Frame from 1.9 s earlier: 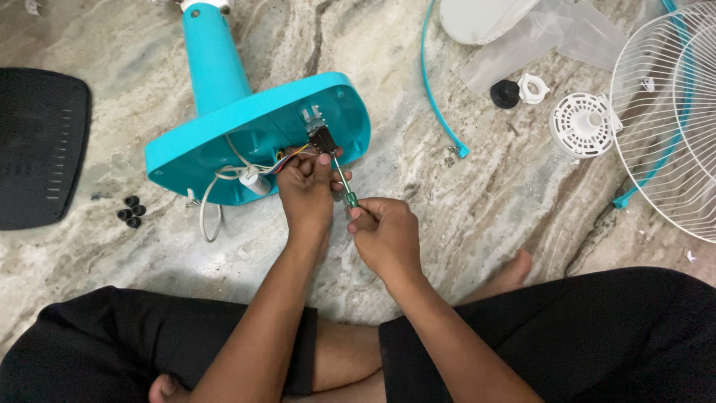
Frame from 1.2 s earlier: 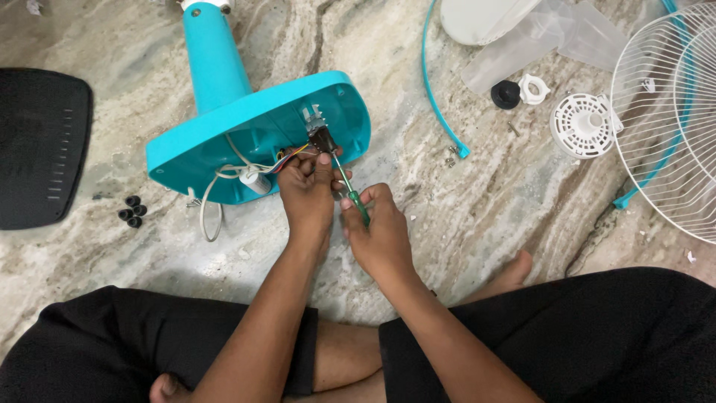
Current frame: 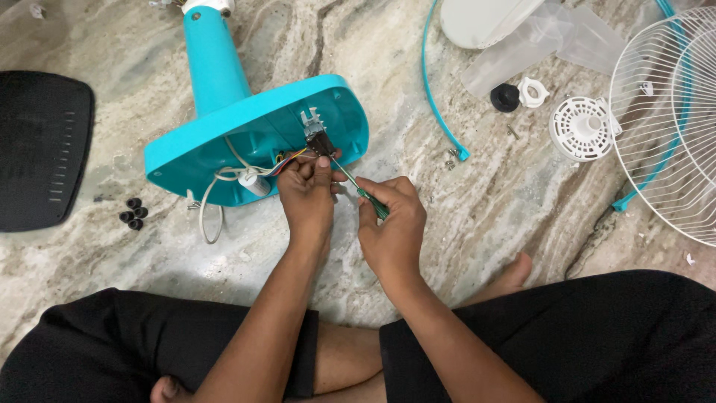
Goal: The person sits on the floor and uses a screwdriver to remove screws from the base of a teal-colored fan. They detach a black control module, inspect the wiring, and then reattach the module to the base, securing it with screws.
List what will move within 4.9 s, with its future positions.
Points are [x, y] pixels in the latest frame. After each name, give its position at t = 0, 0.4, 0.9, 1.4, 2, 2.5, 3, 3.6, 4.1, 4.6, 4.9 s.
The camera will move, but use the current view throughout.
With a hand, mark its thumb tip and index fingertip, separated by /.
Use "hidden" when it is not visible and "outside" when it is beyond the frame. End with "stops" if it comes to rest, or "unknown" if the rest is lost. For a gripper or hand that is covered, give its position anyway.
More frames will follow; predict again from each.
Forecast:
green-handled screwdriver: [360, 190] [357, 188] [356, 191] [356, 181] [350, 185] [348, 185] [351, 192] [349, 195] [359, 191] [372, 180] [375, 184]
black switch module with white buttons: [320, 140] [320, 140] [319, 140] [319, 141] [320, 141] [321, 141] [321, 141] [323, 143] [325, 142] [342, 157] [349, 168]
left hand: [326, 154]/[325, 156] [327, 155]/[325, 155] [325, 156]/[324, 156] [325, 155]/[324, 156] [328, 157]/[328, 151] [328, 156]/[328, 152] [329, 156]/[327, 152] [329, 157]/[329, 153] [339, 163]/[331, 161] [349, 187]/[341, 171] [352, 201]/[344, 188]
right hand: [365, 202]/[359, 179] [368, 185]/[361, 184] [352, 195]/[357, 189] [363, 190]/[355, 191] [357, 194]/[353, 192] [359, 196]/[350, 193] [349, 206]/[356, 191] [350, 209]/[353, 179] [359, 202]/[352, 191] [361, 180]/[369, 163] [359, 186]/[362, 178]

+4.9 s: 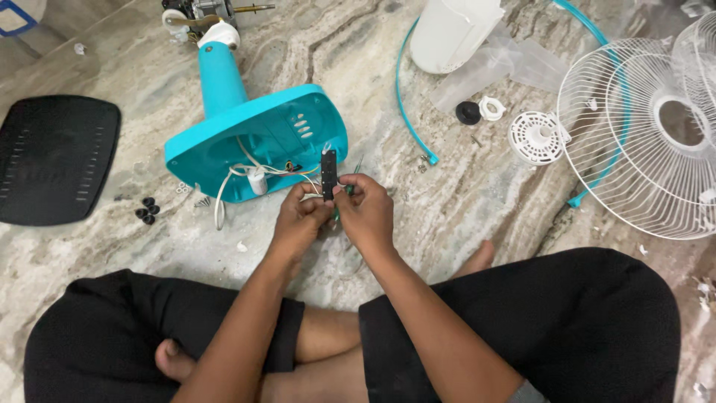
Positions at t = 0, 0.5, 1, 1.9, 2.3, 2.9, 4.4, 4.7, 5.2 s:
green-handled screwdriver: [351, 188] [354, 200] [352, 205] [350, 207] [405, 188] [426, 194] [384, 198] [398, 193] [473, 202]
black switch module with white buttons: [329, 175] [331, 178] [332, 182] [335, 182] [334, 184] [331, 186] [324, 186] [323, 186] [317, 183]
left hand: [332, 204]/[325, 193] [328, 208]/[323, 195] [328, 212]/[325, 197] [328, 211]/[325, 196] [333, 213]/[323, 199] [330, 212]/[321, 201] [314, 204]/[298, 200] [328, 208]/[320, 207] [386, 225]/[385, 222]
right hand: [337, 190]/[340, 183] [338, 209]/[339, 201] [338, 211]/[339, 206] [330, 216]/[340, 217] [391, 194]/[393, 190] [417, 203]/[416, 198] [378, 207]/[376, 201] [401, 206]/[401, 180] [469, 219]/[462, 197]

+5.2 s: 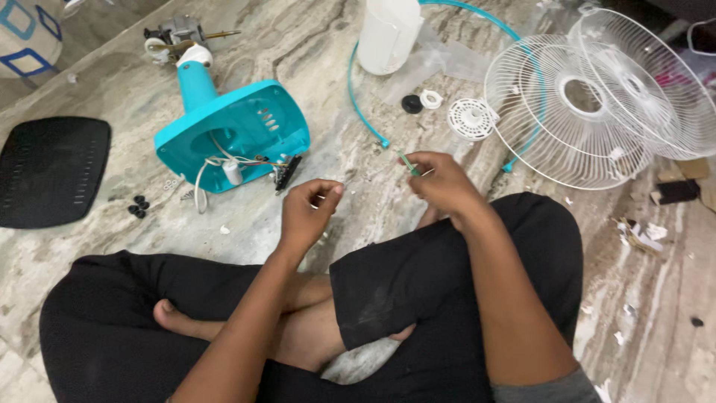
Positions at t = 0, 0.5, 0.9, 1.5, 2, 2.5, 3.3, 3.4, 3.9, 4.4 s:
green-handled screwdriver: [411, 167] [414, 164] [426, 140] [326, 93] [344, 111] [337, 149] [339, 162] [338, 161] [323, 150] [344, 151]
left hand: [340, 189]/[340, 189] [408, 172]/[412, 173] [423, 124]/[427, 132] [325, 81]/[328, 90] [343, 109]/[344, 117] [336, 138]/[341, 144] [338, 157]/[342, 165] [337, 157]/[340, 165] [341, 160]/[325, 159] [358, 169]/[342, 157]
right hand: [408, 179]/[403, 165] [404, 184]/[420, 163] [572, 230]/[576, 225] [421, 275]/[446, 244] [405, 255]/[412, 227] [474, 199]/[485, 191] [472, 127]/[477, 115] [465, 109]/[464, 104] [455, 88]/[450, 86] [363, 170]/[362, 164]

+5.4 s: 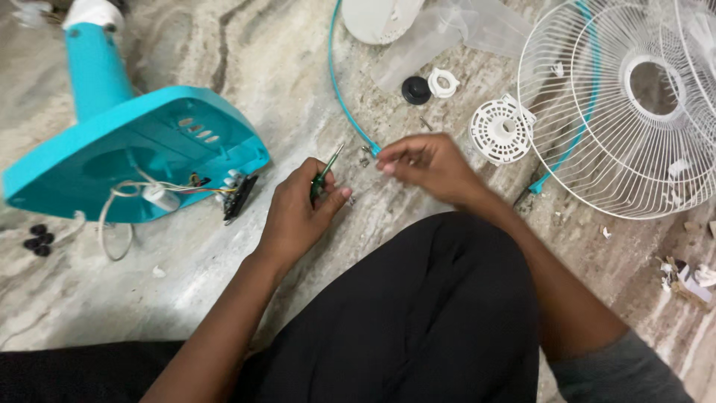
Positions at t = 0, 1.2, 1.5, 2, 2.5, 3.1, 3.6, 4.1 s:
green-handled screwdriver: [322, 177] [252, 141] [279, 82] [282, 64] [264, 73] [164, 166] [187, 147] [261, 100]
teal fan base with stand and motor: [134, 150] [134, 150] [153, 157] [178, 137] [169, 123] [179, 131] stops
left hand: [346, 193]/[324, 188] [132, 206]/[134, 211] [67, 215]/[28, 196] [117, 204]/[96, 180] [77, 192]/[38, 166] outside [5, 224]/outside [11, 197]/outside
right hand: [385, 170]/[378, 159] [236, 147]/[251, 132] [253, 135]/[287, 96] [270, 96]/[281, 92] [217, 75]/[268, 92] [118, 163]/[149, 166] [144, 135]/[163, 128] [240, 98]/[255, 64]

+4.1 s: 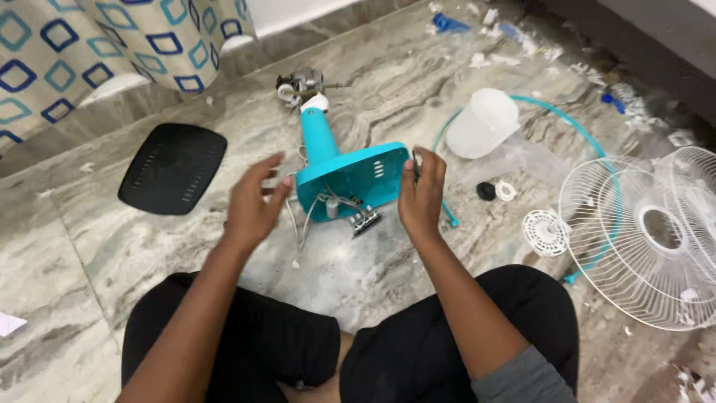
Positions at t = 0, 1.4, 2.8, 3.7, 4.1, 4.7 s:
green-handled screwdriver: [416, 166] [665, 266] [476, 172] [384, 230] [371, 217] [378, 213]
left hand: [290, 179]/[282, 153] [540, 203]/[530, 151] [439, 184]/[426, 154] [327, 217]/[322, 213] [351, 221]/[350, 207] [333, 215]/[331, 218]
right hand: [409, 162]/[418, 148] [658, 264]/[689, 250] [475, 172]/[470, 147] [392, 240]/[378, 234] [381, 225]/[374, 212] [382, 220]/[383, 215]

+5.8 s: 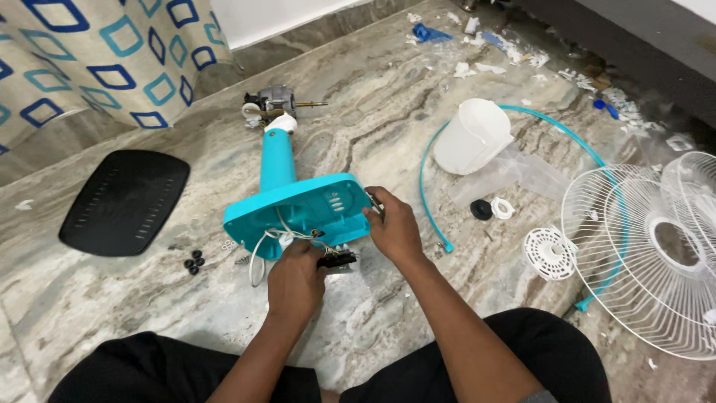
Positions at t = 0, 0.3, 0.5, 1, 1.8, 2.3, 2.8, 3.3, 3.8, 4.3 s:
green-handled screwdriver: [375, 204] [378, 206] [382, 217] [392, 255] [387, 246] [384, 247] [374, 250] [370, 254] [380, 248] [390, 242]
black switch module with white buttons: [337, 259] [324, 263] [326, 263] [321, 263] [314, 279] [334, 292] [334, 297] [324, 293] [326, 254] [339, 236]
teal fan base with stand and motor: [294, 209] [299, 213] [296, 221] [286, 239] [283, 243] [284, 245] [276, 250] [273, 248] [278, 237] [286, 232]
left hand: [323, 272]/[324, 255] [302, 267]/[311, 246] [305, 283]/[307, 263] [295, 279]/[302, 249] [284, 275]/[284, 260] [309, 314]/[306, 290] [315, 285]/[323, 284] [297, 288]/[303, 272] [288, 273]/[302, 266] [329, 267]/[328, 270]
right hand: [364, 211]/[368, 191] [369, 213]/[369, 197] [371, 221]/[371, 204] [377, 251]/[377, 226] [374, 246]/[375, 225] [369, 246]/[370, 228] [356, 252]/[360, 234] [353, 254]/[356, 236] [360, 241]/[365, 230] [370, 234]/[375, 227]

